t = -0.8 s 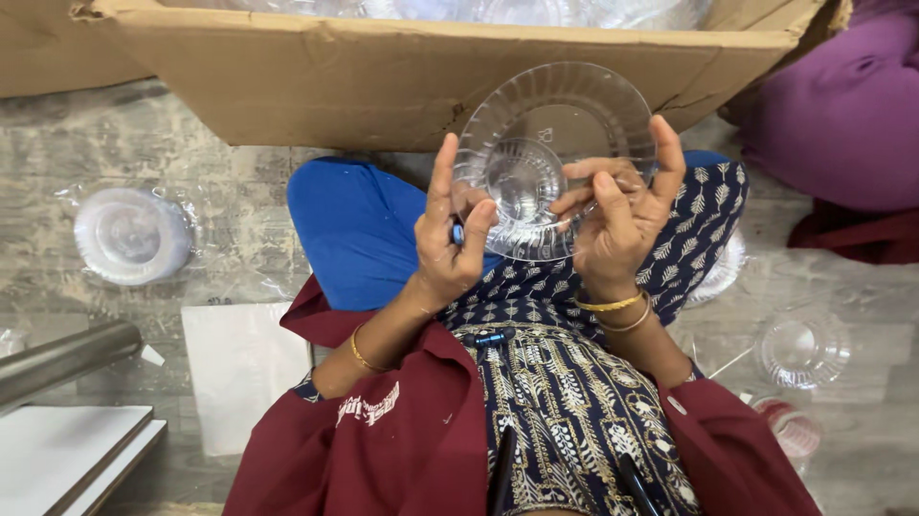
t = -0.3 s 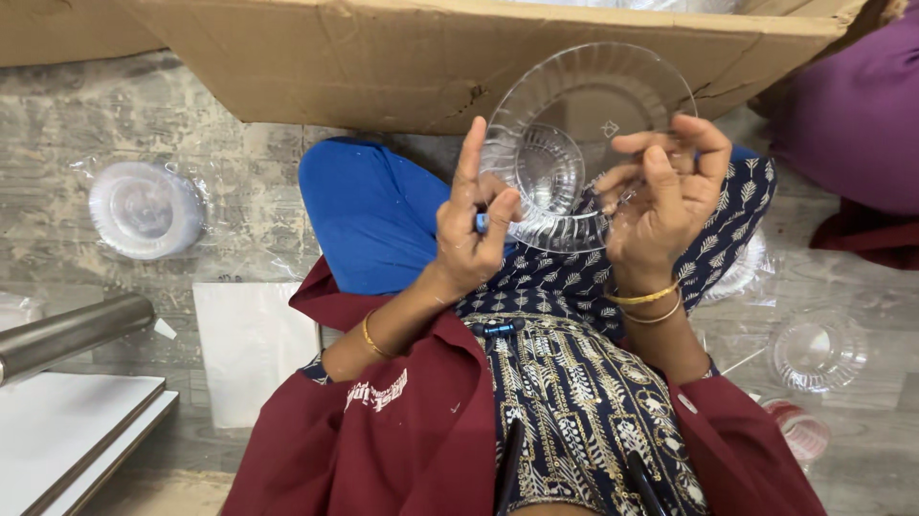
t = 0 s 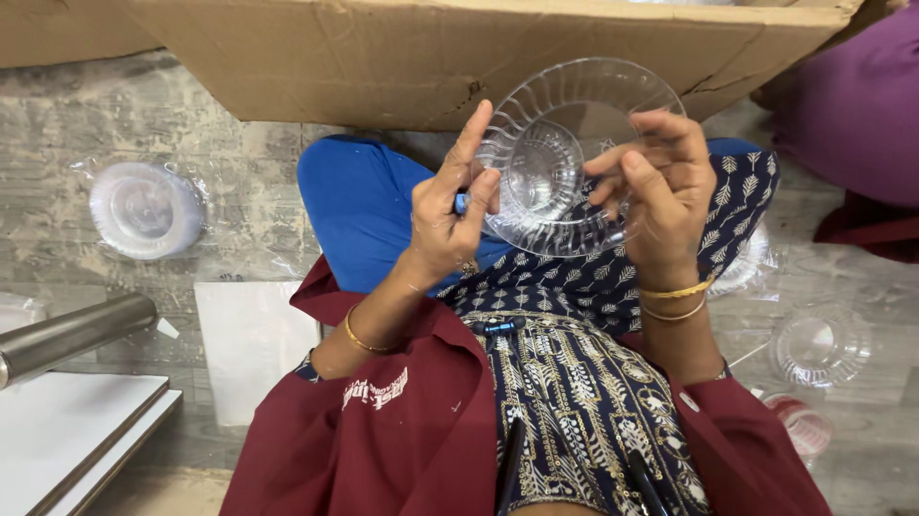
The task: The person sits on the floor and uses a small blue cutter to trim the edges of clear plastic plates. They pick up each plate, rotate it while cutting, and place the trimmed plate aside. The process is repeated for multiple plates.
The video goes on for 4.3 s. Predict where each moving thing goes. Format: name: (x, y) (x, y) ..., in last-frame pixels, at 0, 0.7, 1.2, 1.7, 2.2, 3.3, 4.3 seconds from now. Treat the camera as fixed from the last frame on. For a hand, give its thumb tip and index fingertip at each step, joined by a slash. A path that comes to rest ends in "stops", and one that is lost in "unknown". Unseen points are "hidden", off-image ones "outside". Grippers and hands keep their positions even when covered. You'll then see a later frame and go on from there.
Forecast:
small blue cutter: (461, 204) (518, 257) (531, 269) (501, 260) (485, 256) (460, 239) (463, 209)
clear plastic plate: (580, 158) (676, 100) (683, 96) (721, 144) (776, 243) hidden hidden
clear plastic plate: (531, 171) (531, 171) (531, 171) (531, 171) (531, 171) (531, 171) (547, 214)
left hand: (495, 174)/(479, 112) (556, 236)/(544, 173) (566, 256)/(572, 198) (534, 247)/(539, 195) (522, 243)/(522, 194) (493, 221)/(484, 177) (495, 197)/(487, 145)
right hand: (636, 152)/(651, 116) (715, 139)/(741, 122) (775, 167)/(743, 128) (827, 202)/(786, 172) (853, 245)/(841, 237) (552, 159)/(573, 142) (597, 165)/(604, 149)

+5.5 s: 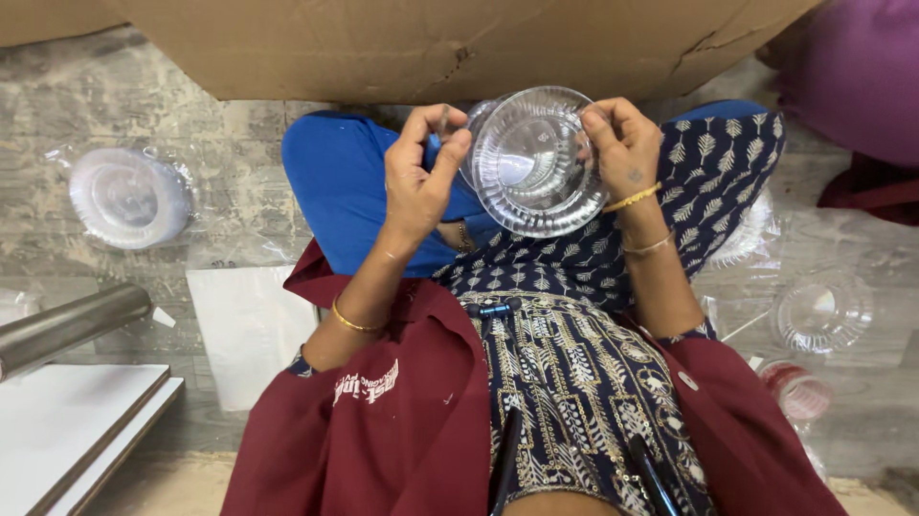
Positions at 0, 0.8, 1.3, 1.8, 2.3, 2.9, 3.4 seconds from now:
small blue cutter: (442, 136) (435, 147) (463, 167) (453, 160) (483, 165) (476, 163) (515, 214)
clear plastic plate: (541, 161) (590, 130) (584, 134) (572, 129) (599, 118) (600, 109) (630, 83)
left hand: (469, 138)/(460, 119) (457, 133)/(446, 127) (500, 156)/(490, 91) (487, 128)/(488, 80) (514, 133)/(504, 85) (515, 139)/(484, 55) (561, 195)/(491, 110)
right hand: (587, 111)/(584, 113) (643, 98)/(676, 90) (643, 112)/(678, 96) (627, 123)/(650, 86) (673, 105)/(699, 65) (655, 113)/(722, 48) (684, 108)/(753, 62)

